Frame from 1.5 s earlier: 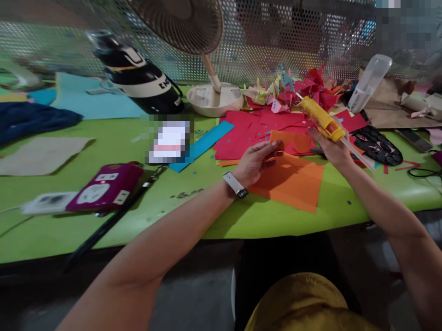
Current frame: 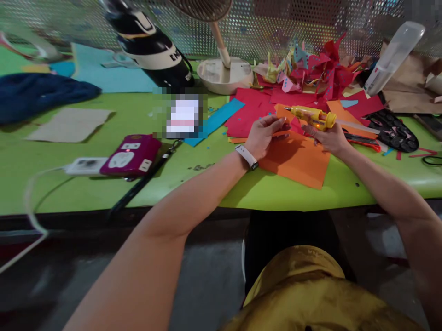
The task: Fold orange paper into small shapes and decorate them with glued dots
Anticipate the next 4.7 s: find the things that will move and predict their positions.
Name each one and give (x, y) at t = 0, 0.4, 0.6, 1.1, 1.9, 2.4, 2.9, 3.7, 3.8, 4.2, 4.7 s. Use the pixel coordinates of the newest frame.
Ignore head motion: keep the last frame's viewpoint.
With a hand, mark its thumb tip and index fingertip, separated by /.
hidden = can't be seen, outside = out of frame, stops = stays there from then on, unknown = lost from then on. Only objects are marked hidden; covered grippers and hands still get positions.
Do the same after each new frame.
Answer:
yellow hot glue gun: (315, 117) (315, 116) (314, 117) (314, 115) (315, 115) (315, 115) (315, 116) (314, 119) (322, 113) (357, 86) (374, 136)
small folded orange paper shape: (286, 115) (287, 115) (286, 114) (286, 114) (287, 114) (287, 113) (287, 113) (285, 114) (285, 112) (291, 112) (277, 98)
left hand: (286, 118)/(285, 120) (288, 118)/(284, 122) (288, 119)/(284, 122) (289, 119)/(284, 123) (290, 120)/(286, 124) (288, 120)/(286, 123) (289, 120)/(287, 123) (289, 120)/(285, 124) (290, 120)/(285, 125) (286, 115)/(282, 118) (271, 102)/(267, 106)
right hand: (299, 124)/(300, 116) (299, 125)/(299, 117) (299, 125)/(299, 117) (298, 126)/(301, 119) (299, 123)/(302, 118) (299, 124)/(300, 118) (299, 123)/(302, 120) (300, 127)/(301, 125) unknown

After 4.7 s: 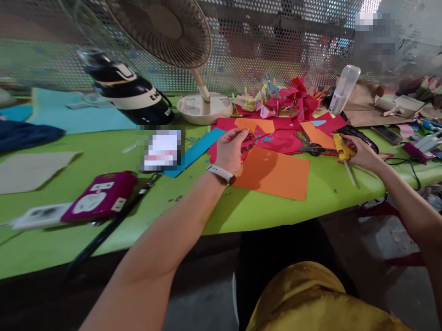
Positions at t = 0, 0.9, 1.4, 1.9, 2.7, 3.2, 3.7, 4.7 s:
yellow hot glue gun: (342, 147) (335, 148) (347, 144) (359, 142) (362, 144) stops
small folded orange paper shape: (254, 125) (254, 127) (259, 130) (259, 128) (255, 128) (253, 126) (251, 126) (238, 124)
metal tweezers: hidden hidden hidden hidden hidden (305, 139) (304, 126) (296, 128)
left hand: (249, 130)/(246, 132) (249, 130)/(246, 132) (251, 133)/(249, 134) (251, 133)/(248, 134) (248, 133)/(246, 134) (248, 131)/(244, 133) (244, 131)/(241, 133) (236, 129)/(231, 128)
right hand: (340, 159)/(340, 138) (345, 157)/(336, 144) (355, 153)/(350, 137) (361, 141)/(356, 136) (323, 147)/(319, 146) (305, 138)/(310, 140) (305, 131)/(310, 128) (288, 134)/(292, 137)

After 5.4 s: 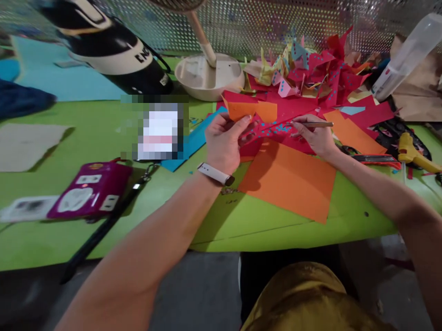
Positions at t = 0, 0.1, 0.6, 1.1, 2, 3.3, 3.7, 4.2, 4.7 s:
small folded orange paper shape: (252, 110) (255, 114) (255, 115) (255, 115) (258, 117) (259, 118) (260, 119) (260, 120) (276, 130)
metal tweezers: (313, 124) (313, 126) (315, 125) (309, 130) (313, 127) (312, 125) (313, 125) (317, 123) (329, 116)
left hand: (251, 118)/(241, 117) (254, 119)/(243, 117) (255, 119)/(245, 116) (255, 119)/(246, 116) (257, 121)/(249, 117) (257, 122)/(249, 118) (258, 123)/(250, 119) (258, 124)/(251, 119) (271, 133)/(261, 130)
right hand: (290, 122)/(293, 124) (290, 123)/(292, 125) (293, 122)/(294, 125) (290, 127)/(291, 128) (293, 124)/(293, 128) (295, 124)/(296, 126) (296, 122)/(297, 125) (299, 119)/(298, 123) (308, 107)/(305, 114)

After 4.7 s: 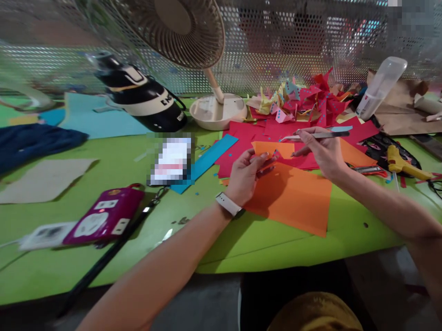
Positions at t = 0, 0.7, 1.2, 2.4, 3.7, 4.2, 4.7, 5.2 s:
small folded orange paper shape: (274, 150) (276, 155) (276, 155) (278, 154) (281, 155) stops
metal tweezers: (318, 135) (306, 144) (306, 145) (309, 145) stops
tiny blue paper dot: (281, 141) (273, 150) (272, 151) (273, 155) stops
left hand: (269, 153)/(261, 152) (280, 159)/(275, 154) (281, 159)/(275, 156) (278, 158)/(269, 161) (278, 159)/(268, 161) (277, 159)/(267, 161) (278, 159)/(270, 162) (279, 159)/(271, 161)
right hand: (298, 130)/(297, 135) (285, 141)/(285, 147) (285, 142)/(286, 147) (288, 142)/(289, 147) (291, 141)/(292, 144) stops

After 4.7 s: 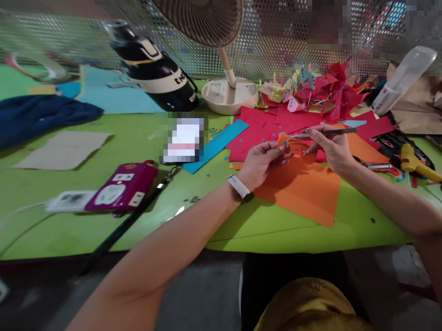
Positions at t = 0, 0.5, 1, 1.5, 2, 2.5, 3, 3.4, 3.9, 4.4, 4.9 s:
metal tweezers: (323, 133) (323, 133) (324, 134) (323, 135) (326, 133) (326, 135) (326, 136) (326, 133) (322, 145) stops
tiny blue paper dot: (286, 144) (286, 144) (286, 144) (286, 144) (287, 142) (288, 139) (288, 139) (286, 142) (292, 138) stops
left hand: (290, 148)/(281, 151) (290, 148)/(282, 149) (289, 147)/(281, 149) (290, 148)/(281, 149) (291, 148)/(279, 149) (289, 145)/(277, 151) (289, 145)/(277, 151) (288, 145)/(277, 149) (294, 151)/(282, 153) stops
right hand: (308, 129)/(306, 134) (309, 129)/(307, 134) (308, 129)/(307, 134) (308, 130)/(307, 135) (309, 128)/(308, 133) (308, 131)/(305, 135) (307, 131)/(305, 136) (311, 127)/(307, 133) (298, 142)/(295, 130) stops

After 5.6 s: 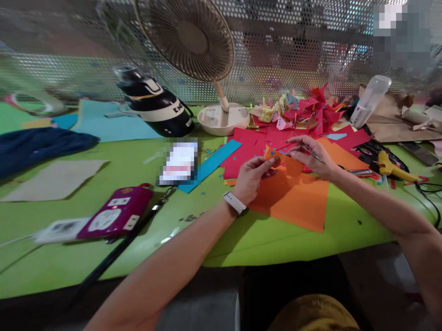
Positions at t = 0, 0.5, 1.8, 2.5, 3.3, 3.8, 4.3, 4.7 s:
yellow hot glue gun: (388, 165) (388, 165) (388, 165) (387, 164) (400, 155) (367, 120) (324, 148) (308, 162)
metal tweezers: (311, 154) (304, 163) (309, 162) (309, 162) (309, 162) (309, 162) (309, 162) hidden
right hand: (288, 155)/(286, 145) (285, 167)/(282, 156) (318, 156)/(307, 151) (395, 173)/(389, 166) (401, 163)/(405, 155) (368, 133)/(368, 128) (316, 155)/(315, 159) (298, 170)/(299, 165)

